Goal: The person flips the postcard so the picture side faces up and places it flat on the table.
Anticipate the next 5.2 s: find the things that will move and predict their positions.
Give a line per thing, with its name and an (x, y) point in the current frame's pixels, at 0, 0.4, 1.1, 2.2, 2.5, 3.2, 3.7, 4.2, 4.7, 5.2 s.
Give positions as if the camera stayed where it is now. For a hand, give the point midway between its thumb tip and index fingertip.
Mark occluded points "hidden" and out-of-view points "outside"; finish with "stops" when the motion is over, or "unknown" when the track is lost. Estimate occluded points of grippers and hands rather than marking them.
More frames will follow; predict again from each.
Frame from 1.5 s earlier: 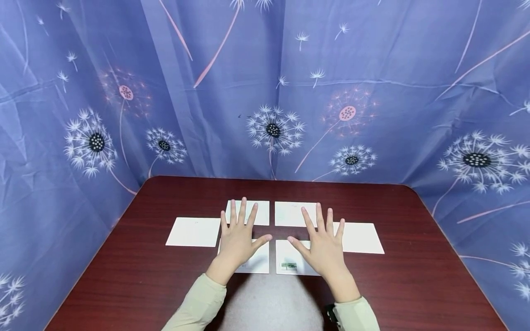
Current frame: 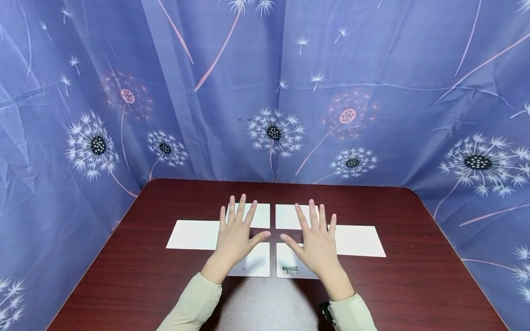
left hand: (265, 217) (262, 215) (250, 209) (207, 197) (195, 200) (179, 219) (176, 232) unknown
right hand: (292, 221) (284, 220) (269, 217) (234, 214) (226, 218) (217, 229) stops

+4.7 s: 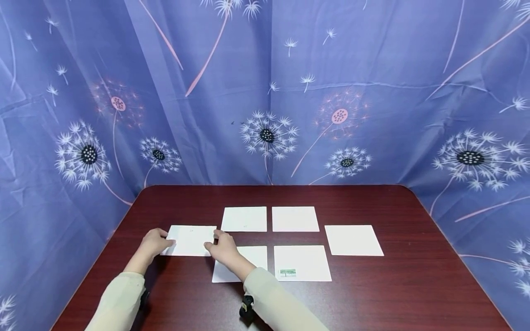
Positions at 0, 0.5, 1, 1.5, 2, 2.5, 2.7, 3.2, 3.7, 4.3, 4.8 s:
blue postcard with small white text and white back: (190, 240) (185, 236) (187, 236) (186, 232) (185, 228) (185, 227) (185, 228) (185, 232) (186, 234) (189, 234) (191, 236)
left hand: (172, 239) (166, 237) (167, 235) (164, 229) (163, 225) (158, 220) (158, 220) (166, 222) (165, 226) (170, 230) (173, 231)
right hand: (212, 237) (211, 236) (213, 235) (212, 233) (211, 229) (213, 227) (215, 225) (214, 228) (215, 230) (215, 232) (215, 234)

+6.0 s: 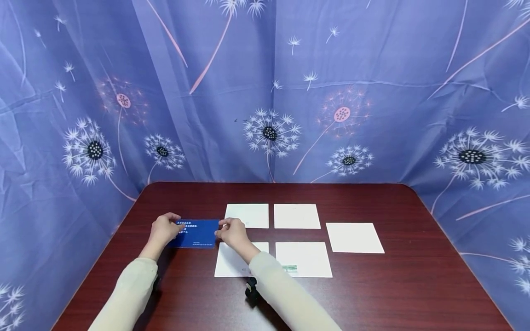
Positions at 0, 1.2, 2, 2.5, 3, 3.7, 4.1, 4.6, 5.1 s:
red postcard with white back: (243, 259) (243, 259) (243, 259) (243, 259) (243, 259) (243, 256) (242, 252) (243, 245) (245, 239)
left hand: (184, 224) (221, 241) (225, 256) (225, 255) (222, 252) (221, 251) (220, 247) (220, 244) (220, 237)
right hand: (220, 230) (261, 234) (267, 257) (267, 256) (270, 253) (271, 250) (271, 246) (271, 241) (273, 236)

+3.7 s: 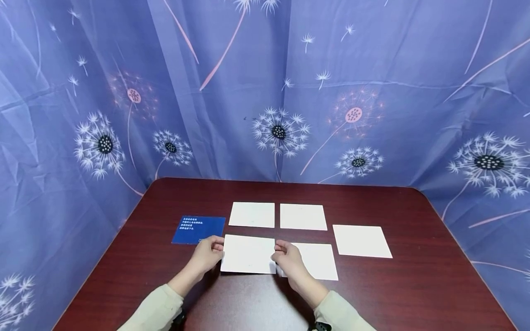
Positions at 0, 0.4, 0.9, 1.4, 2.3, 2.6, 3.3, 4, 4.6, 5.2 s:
red postcard with white back: (248, 255) (248, 251) (249, 244) (251, 238) (251, 239) (252, 242) (247, 249) (246, 254) stops
left hand: (226, 249) (226, 245) (226, 242) (226, 235) (226, 231) (227, 236) (228, 240) (228, 247) (227, 249) (231, 241)
right hand: (277, 250) (277, 246) (278, 241) (279, 236) (283, 233) (282, 234) (277, 244) (273, 253) (274, 256) (275, 248)

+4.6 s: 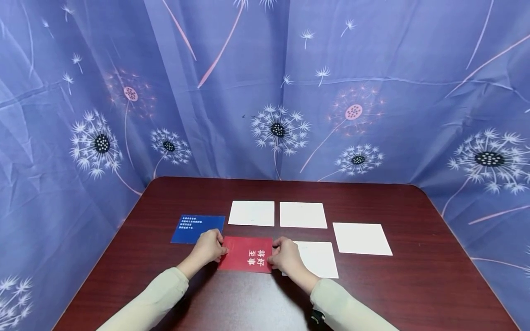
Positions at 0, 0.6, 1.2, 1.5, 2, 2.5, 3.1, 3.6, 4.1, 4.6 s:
blue postcard with two large characters and white back: (252, 213) (252, 213) (252, 213) (252, 213) (252, 213) (253, 212) (252, 206) (252, 204) stops
left hand: (226, 248) (231, 240) (233, 208) (234, 204) (237, 204) (235, 205) (232, 204) (232, 202) (231, 200) (232, 197)
right hand: (274, 255) (275, 247) (274, 216) (274, 212) (273, 212) (275, 211) (277, 207) (279, 205) (278, 202) (282, 199)

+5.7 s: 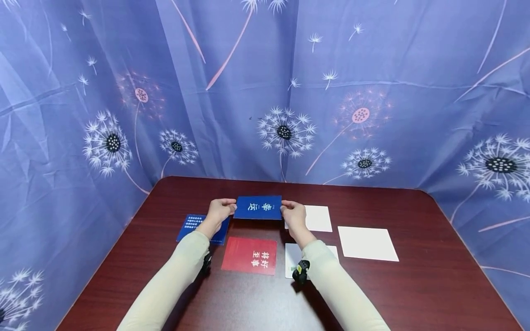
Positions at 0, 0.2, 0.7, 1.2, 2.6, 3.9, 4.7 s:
left hand: (239, 203) (239, 204) (242, 207) (243, 208) (251, 203) (287, 241) (289, 254)
right hand: (283, 205) (281, 208) (281, 212) (281, 213) (287, 209) (333, 233) (344, 258)

